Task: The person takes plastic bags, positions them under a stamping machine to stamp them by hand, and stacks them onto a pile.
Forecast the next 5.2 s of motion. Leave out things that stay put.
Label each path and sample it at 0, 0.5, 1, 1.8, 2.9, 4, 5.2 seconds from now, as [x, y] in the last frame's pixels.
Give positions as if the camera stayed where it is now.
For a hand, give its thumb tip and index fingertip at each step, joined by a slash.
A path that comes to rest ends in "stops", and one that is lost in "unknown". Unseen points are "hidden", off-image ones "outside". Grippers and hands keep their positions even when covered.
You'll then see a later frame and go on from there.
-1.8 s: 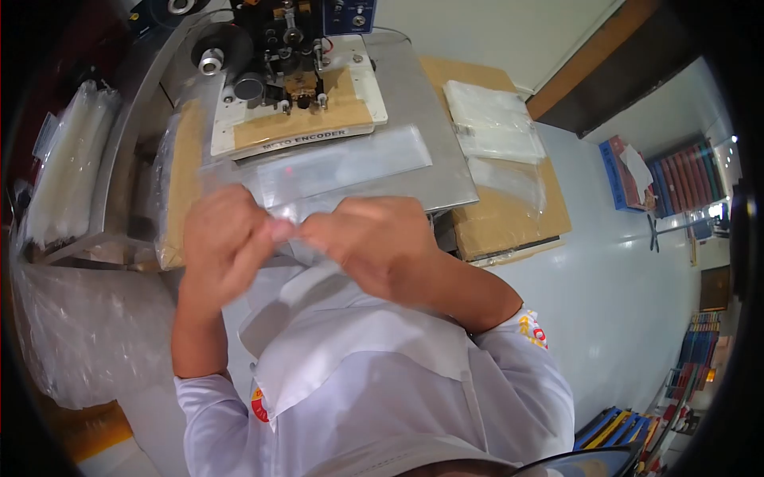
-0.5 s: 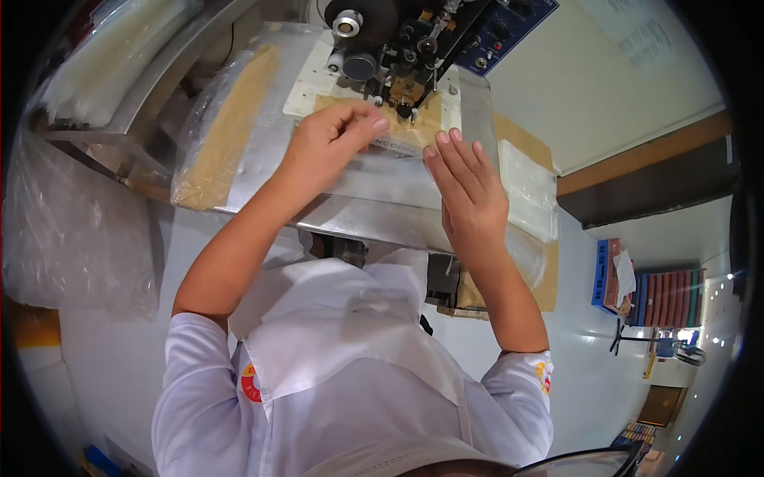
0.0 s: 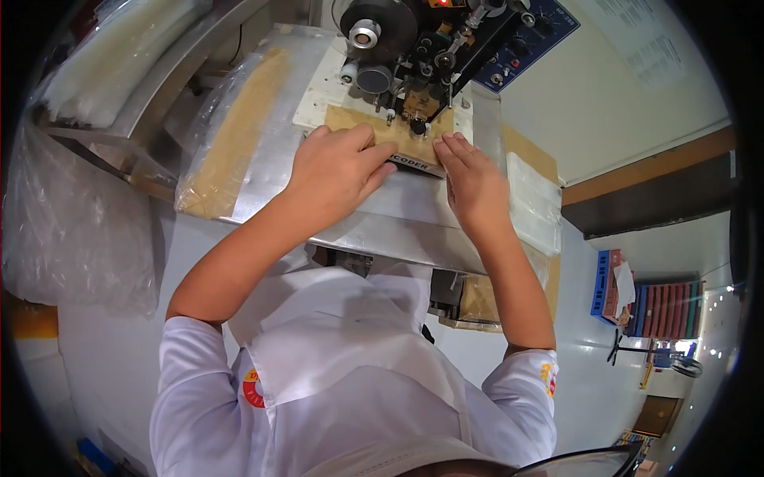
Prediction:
clear plastic bag: [412, 150] [414, 146] [544, 212] hidden hidden hidden hidden
clear plastic bag: hidden hidden hidden [414, 275] [391, 267] [412, 152] [519, 261]
left hand: [387, 168]/[394, 150] [388, 158]/[396, 141] [343, 216]/[356, 183] [392, 281]/[410, 265] [377, 267]/[386, 248] [387, 170]/[396, 151] [346, 208]/[360, 188]
right hand: [453, 170]/[440, 143] [452, 156]/[440, 134] [564, 226]/[565, 205] [398, 288]/[409, 256] [398, 274]/[396, 267] [452, 171]/[437, 144] [504, 264]/[508, 249]

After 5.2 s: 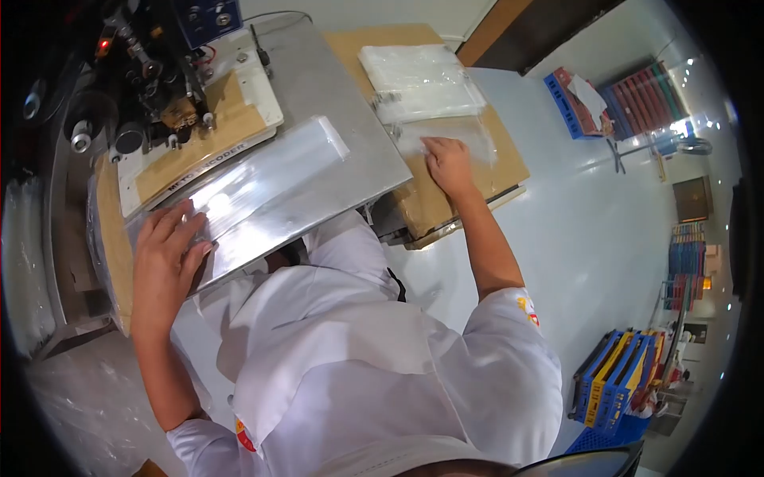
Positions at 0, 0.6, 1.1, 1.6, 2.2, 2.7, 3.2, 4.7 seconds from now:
clear plastic bag: hidden [197, 326] [227, 334] [220, 286] [195, 158] [212, 141] [218, 138] hidden
left hand: [202, 245]/[197, 220] [184, 338]/[165, 331] [221, 350]/[201, 350] [193, 290]/[187, 273] [165, 179]/[164, 167] [195, 178]/[183, 167] [197, 202]/[187, 173] [180, 327]/[169, 327]
right hand: [431, 154]/[424, 137] [256, 313]/[239, 300] [254, 310]/[242, 298] [248, 291]/[240, 273] [283, 142]/[230, 140] [269, 110]/[228, 106] [284, 95]/[238, 90] [212, 275]/[175, 265]

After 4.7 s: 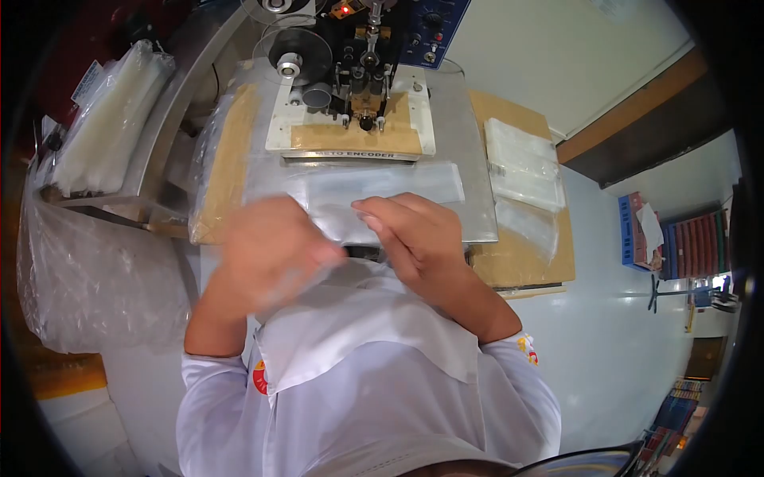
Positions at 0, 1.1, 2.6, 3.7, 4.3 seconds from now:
clear plastic bag: [344, 227] [363, 202] [392, 137] hidden hidden
clear plastic bag: hidden hidden hidden [260, 189] [346, 221]
left hand: [335, 255]/[326, 251] [343, 190]/[334, 195] [345, 163]/[351, 144] [212, 171]/[208, 165] [325, 229]/[325, 216]
right hand: [367, 235]/[353, 213] [371, 218]/[375, 157] [440, 134]/[414, 118] [337, 226]/[336, 193] [372, 221]/[363, 212]

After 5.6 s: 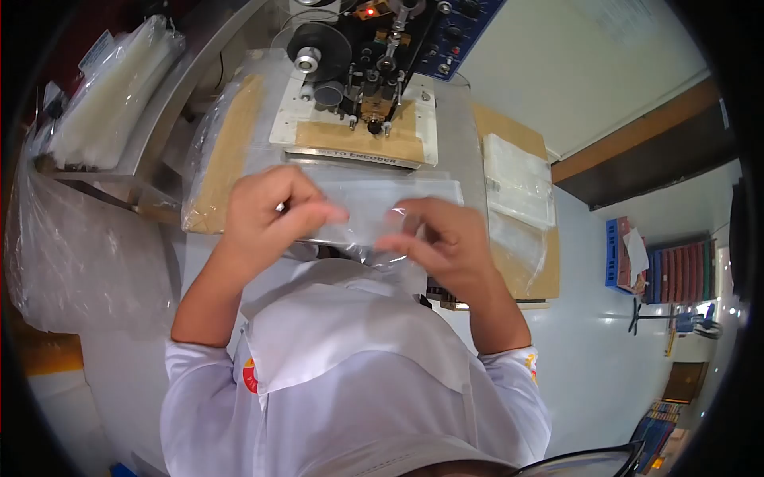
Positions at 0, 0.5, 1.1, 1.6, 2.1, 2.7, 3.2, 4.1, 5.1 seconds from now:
clear plastic bag: [368, 229] [373, 162] [381, 146] [525, 174] [514, 237] hidden hidden hidden hidden
clear plastic bag: hidden hidden hidden hidden [391, 210] [389, 250] [365, 215] [379, 144] [515, 243]
left hand: [329, 207]/[326, 199] [342, 163]/[345, 147] [357, 157]/[357, 141] [340, 219]/[346, 190] [335, 218]/[347, 205] [373, 278]/[364, 270] [336, 198]/[331, 197] [358, 164]/[362, 145] [324, 214]/[336, 199]
right hand: [379, 257]/[391, 213] [420, 179]/[399, 154] [415, 146]/[400, 126] [551, 189]/[545, 164] [508, 236]/[520, 221] [400, 232]/[398, 222] [401, 215]/[394, 204] [421, 151]/[398, 129] [496, 247]/[497, 232]

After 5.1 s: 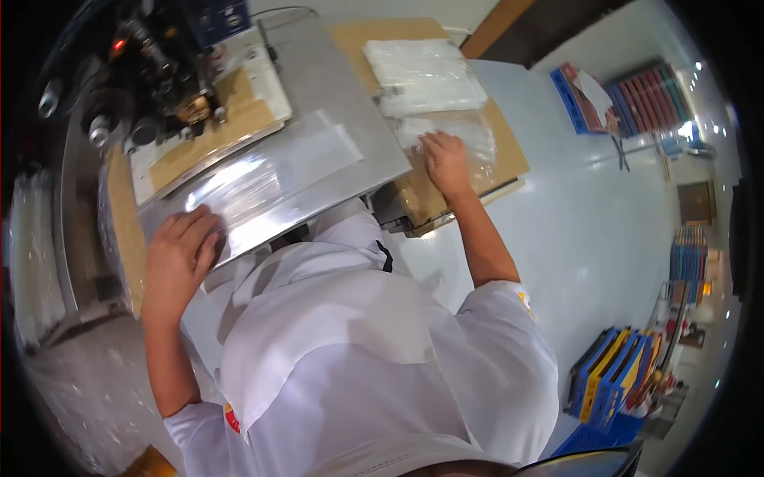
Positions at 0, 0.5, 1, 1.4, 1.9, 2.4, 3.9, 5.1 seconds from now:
clear plastic bag: [263, 188] [270, 195] [230, 199] [277, 181] [247, 231] [222, 247] [222, 131] [441, 134]
left hand: [210, 237]/[211, 218] [212, 226]/[212, 215] [174, 218]/[168, 198] [253, 241]/[254, 207] [221, 250]/[223, 240] [189, 258]/[192, 248] [204, 166]/[193, 145] [211, 224]/[212, 216]
right hand: [429, 151]/[422, 136] [327, 198]/[327, 133] [255, 183]/[239, 173] [502, 77]/[507, 50] [272, 201]/[263, 193] [251, 236]/[244, 234] [263, 108]/[239, 99] [429, 136]/[433, 115]

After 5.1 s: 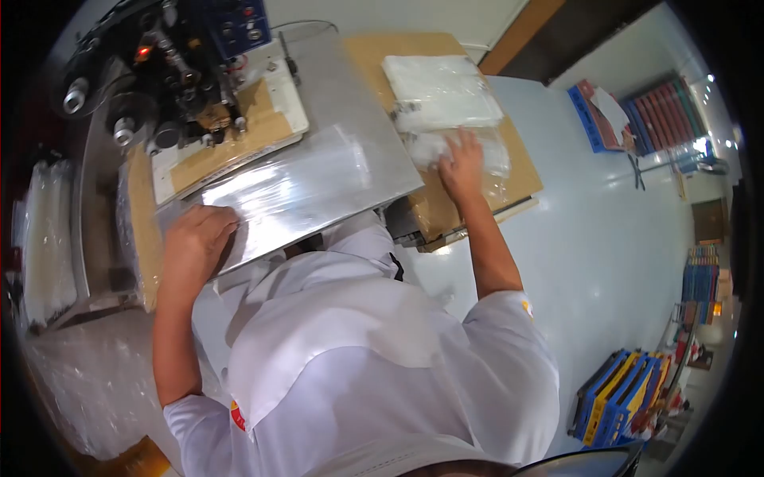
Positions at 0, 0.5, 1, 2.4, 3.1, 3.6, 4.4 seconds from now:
clear plastic bag: [281, 197] [214, 251] [239, 263] [233, 155] [238, 145] [456, 150] [470, 162]
clear plastic bag: hidden hidden hidden hidden hidden [285, 188] [216, 225]
left hand: [228, 228]/[229, 220] [207, 263]/[197, 246] [223, 288]/[218, 286] [226, 183]/[219, 167] [223, 198]/[212, 171] [246, 236]/[243, 211] [184, 255]/[172, 244]
right hand: [444, 153]/[448, 132] [267, 240]/[249, 223] [265, 219]/[251, 210] [286, 139]/[258, 124] [299, 116]/[269, 106] [449, 153]/[440, 137] [257, 232]/[253, 214]

